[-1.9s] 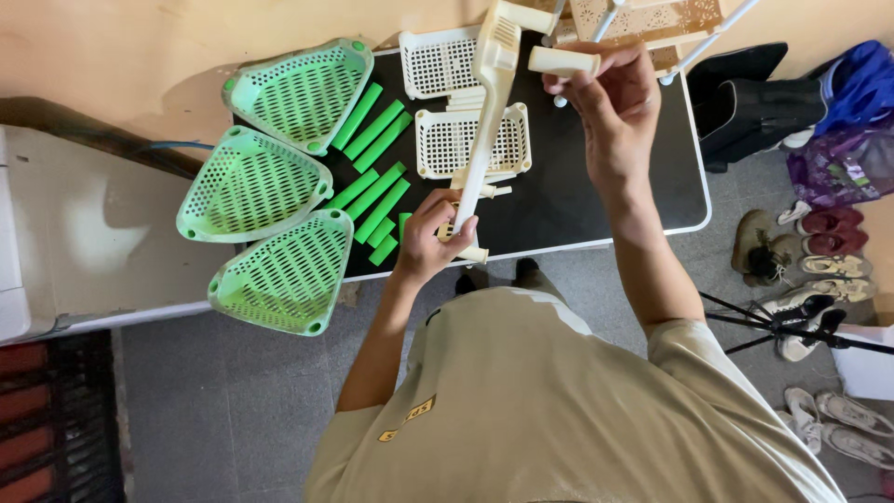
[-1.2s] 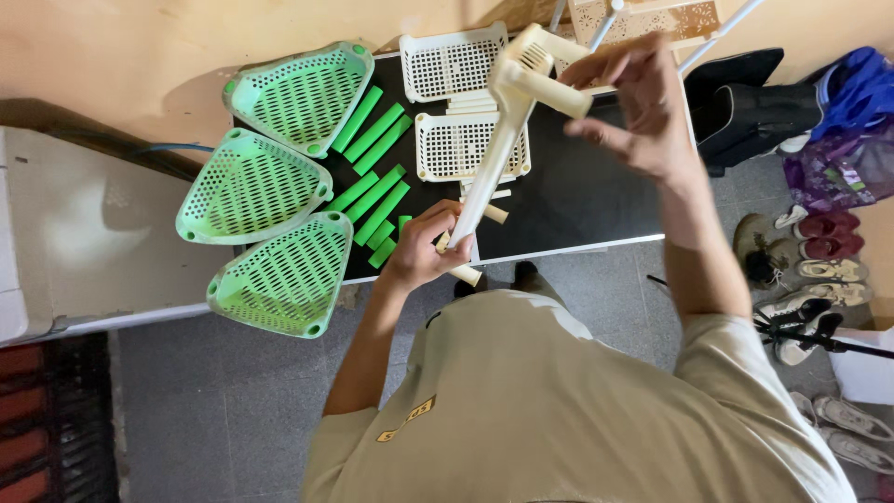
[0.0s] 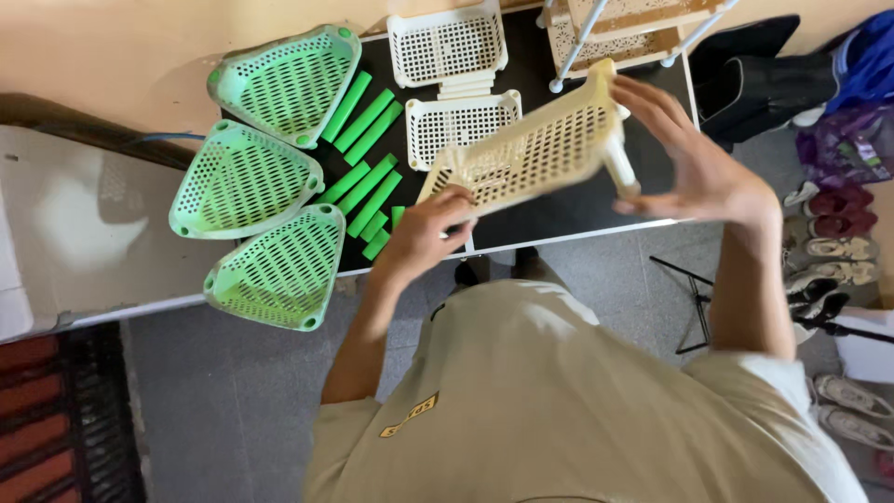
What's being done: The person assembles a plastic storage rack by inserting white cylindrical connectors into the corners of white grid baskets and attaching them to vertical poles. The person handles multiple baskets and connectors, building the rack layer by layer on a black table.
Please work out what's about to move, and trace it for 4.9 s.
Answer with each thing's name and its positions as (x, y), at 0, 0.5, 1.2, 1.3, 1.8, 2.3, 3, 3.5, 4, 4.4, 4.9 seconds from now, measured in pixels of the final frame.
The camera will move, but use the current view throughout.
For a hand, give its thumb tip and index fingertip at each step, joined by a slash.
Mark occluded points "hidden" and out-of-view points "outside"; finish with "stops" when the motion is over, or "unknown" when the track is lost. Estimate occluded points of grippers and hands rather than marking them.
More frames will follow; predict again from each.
white grid basket with short legs: (524, 154) (534, 195) (494, 231) (488, 229) (485, 229) (496, 225) (498, 226) (497, 227) (499, 218) (499, 223) (516, 217)
left hand: (474, 225)/(472, 213) (513, 238)/(516, 232) (457, 250)/(440, 243) (449, 251)/(441, 242) (440, 251)/(435, 240) (453, 250)/(448, 241) (459, 252)/(453, 242) (455, 251)/(450, 241) (439, 240)/(446, 239) (446, 250)/(468, 233) (457, 251)/(487, 239)
right hand: (628, 205)/(623, 98) (599, 193)/(593, 197) (548, 223)/(548, 214) (541, 221)/(542, 210) (531, 183)/(533, 173) (486, 184)/(488, 178) (480, 185)/(481, 165) (508, 172)/(515, 162) (540, 191)/(544, 191) (541, 192)/(540, 188) (558, 189)/(555, 188)

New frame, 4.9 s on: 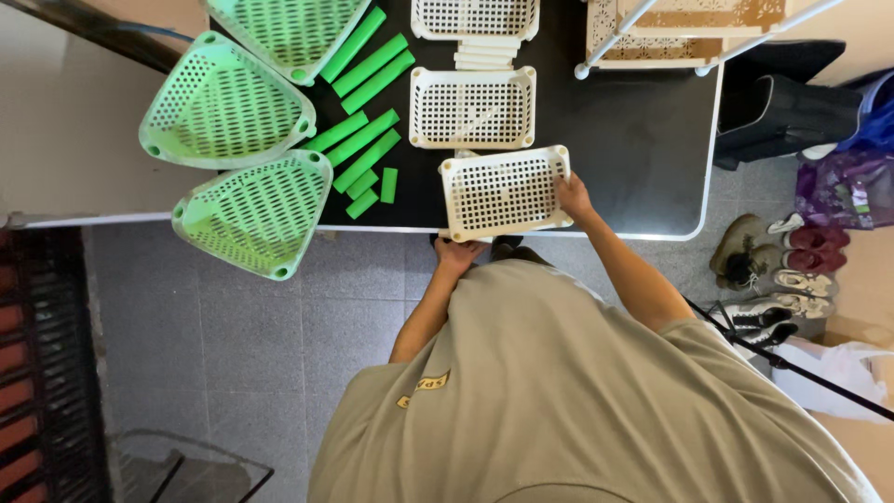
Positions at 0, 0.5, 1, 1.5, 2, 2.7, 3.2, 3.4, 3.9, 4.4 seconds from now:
white grid basket with short legs: (506, 193) (597, 167) (608, 161) (602, 157) (593, 153) stops
white grid basket: (472, 108) (472, 108) (472, 108) (472, 108) (472, 108) (472, 108) (453, 95) (449, 96) (450, 98) (458, 111)
white connector tube: (470, 239) (467, 236) (455, 216) (479, 176) (436, 166) (443, 135) (439, 134) stops
white connector tube: (471, 155) (471, 155) (471, 155) (474, 169) (444, 164) (448, 131) (443, 130) stops
white connector tube: (475, 123) (475, 123) (475, 123) (475, 123) (475, 123) (475, 123) hidden hidden hidden (478, 169)
left hand: (438, 222)/(471, 213) (451, 209)/(473, 214) (469, 210)/(467, 213) (477, 170)/(481, 161) (448, 179)/(432, 154) (440, 145)/(439, 132) (441, 143)/(439, 133) (439, 141)/(437, 132) (435, 136)/(433, 131) (435, 135)/(437, 131)
right hand: (554, 172)/(550, 169) (647, 166)/(643, 162) (662, 163)/(658, 158) (649, 166)/(668, 165) (495, 183)/(496, 173) (466, 169)/(464, 138) (459, 157)/(453, 135) (449, 143)/(446, 118) (454, 142)/(449, 120) (484, 188)/(492, 180)

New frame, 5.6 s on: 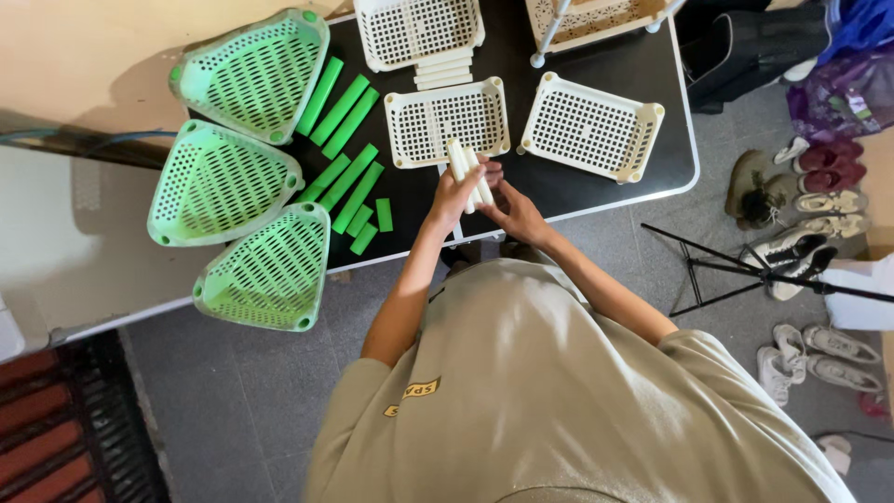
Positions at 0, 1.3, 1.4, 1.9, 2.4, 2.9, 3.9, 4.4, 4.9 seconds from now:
white connector tube: (458, 170) (484, 177) (502, 184) (512, 188) (465, 188) (454, 199) (449, 188) (437, 203) (436, 209)
white connector tube: (465, 168) (491, 177) (507, 184) (516, 190) (469, 189) (458, 199) (453, 188) (441, 203) (440, 207)
white connector tube: (479, 177) (503, 185) (524, 187) (682, 207) (688, 200) (685, 195) (679, 170) (566, 155) (526, 149)
left hand: (479, 167)/(486, 164) (504, 176)/(514, 164) (517, 187)/(526, 178) (530, 182)/(526, 192) (482, 172)/(481, 182) (468, 183)/(467, 195) (464, 185)/(462, 195) (447, 189)/(450, 199) (447, 195)/(450, 207)
right hand: (484, 206)/(486, 199) (502, 201)/(500, 195) (530, 207)/(528, 203) (677, 201)/(670, 202) (676, 194)/(673, 193) (672, 190)/(670, 189) (662, 165)/(664, 169) (557, 155)/(556, 162) (517, 154)/(517, 154)

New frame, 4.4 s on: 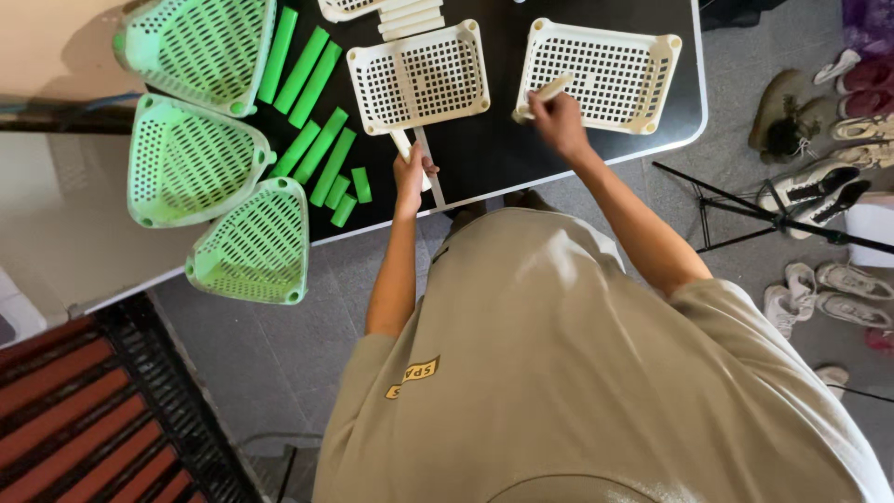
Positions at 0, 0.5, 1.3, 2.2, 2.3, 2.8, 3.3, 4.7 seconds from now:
white connector tube: (408, 158) (408, 163) (403, 164) (420, 149) (438, 145) (505, 114) (509, 109) (498, 130)
white connector tube: (412, 156) (412, 161) (407, 162) (424, 148) (442, 144) (508, 115) (513, 109) (502, 129)
white connector tube: (546, 94) (497, 89) (503, 90) (522, 85) (553, 86) (547, 90) (547, 83) (536, 91)
left hand: (416, 141)/(422, 151) (418, 147)/(423, 159) (412, 149)/(418, 159) (435, 137)/(438, 148) (455, 132)/(455, 143) (523, 105)/(523, 98) (529, 99)/(533, 95) (512, 110)/(519, 118)
right hand: (534, 96)/(536, 102) (490, 96)/(492, 96) (498, 97)/(501, 94) (510, 92)/(517, 92) (535, 89)/(540, 87) (535, 102)/(539, 95) (532, 101)/(535, 94) (549, 127)/(550, 119)

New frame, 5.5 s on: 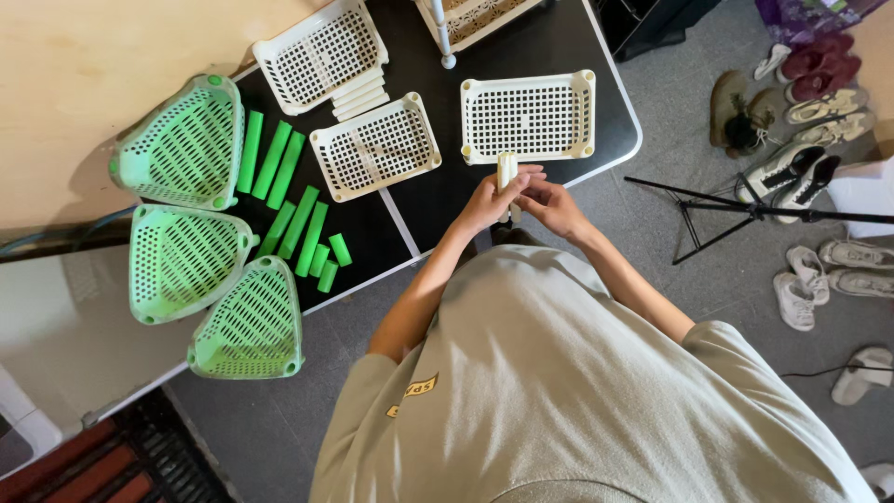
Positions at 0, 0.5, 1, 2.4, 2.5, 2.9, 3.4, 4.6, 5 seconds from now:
white connector tube: (503, 182) (514, 176) (448, 192) (541, 163) (538, 166) (453, 197) (434, 182) (426, 178) (426, 178)
white connector tube: (511, 182) (549, 168) (605, 151) (604, 143) stops
left hand: (524, 176)/(536, 167) (520, 165)/(536, 168) (464, 189)/(450, 190) (548, 168)/(540, 184) (542, 173)/(533, 181) (451, 211)/(446, 202) (432, 199)/(428, 181) (485, 187)/(478, 191) (529, 150)/(531, 153)
right hand: (520, 196)/(513, 185) (562, 172)/(558, 162) (605, 153)/(611, 146) (596, 147)/(610, 146) (596, 145)/(610, 144) (591, 148)/(605, 147) (590, 149)/(603, 145) (593, 149)/(605, 140) (589, 151)/(602, 134)

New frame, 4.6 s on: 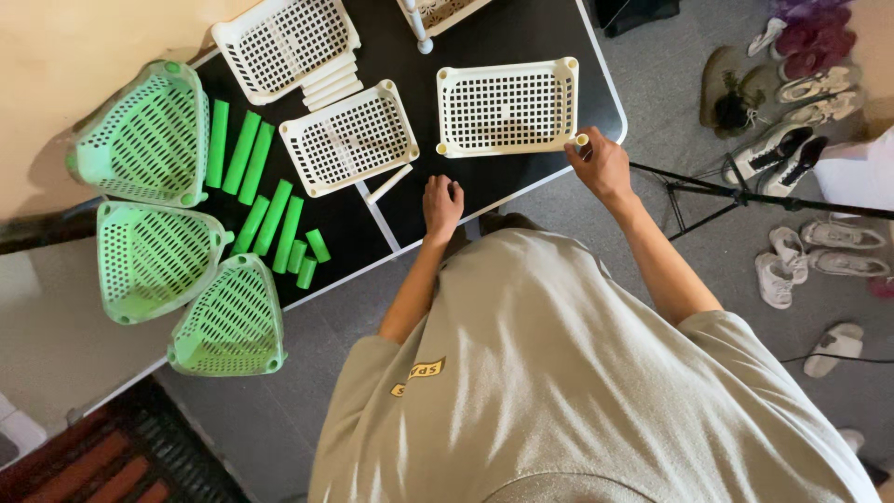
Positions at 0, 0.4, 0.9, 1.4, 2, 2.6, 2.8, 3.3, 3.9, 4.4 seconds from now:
white grid basket with short legs: (507, 108) (507, 108) (513, 109) (421, 109) (328, 158) (312, 178) (316, 188) (291, 201) (252, 182) (276, 145)
white connector tube: (578, 141) (574, 141) (572, 153) (565, 175) (526, 217) (512, 236) (505, 232) (487, 223) (454, 230) (445, 246)
white connector tube: (443, 148) (443, 148) (440, 135) (328, 194) (287, 340) (280, 369) (292, 373) (300, 419) (238, 396) (245, 377)
left hand: (460, 183)/(453, 187) (504, 144)/(507, 146) (506, 148)/(510, 141) (445, 151)/(443, 130) (392, 167)/(375, 140) (380, 187)/(363, 164) (376, 189)/(358, 164) (374, 176)/(352, 147) (344, 168)/(316, 145) (357, 166)/(339, 145)
right hand: (567, 147)/(580, 138) (563, 149)/(577, 131) (567, 163)/(575, 152) (532, 172)/(539, 159) (485, 195)/(494, 185) (469, 212)/(481, 211) (462, 207)/(471, 209) (442, 200)/(443, 196) (420, 221)/(417, 198) (430, 229)/(418, 231)

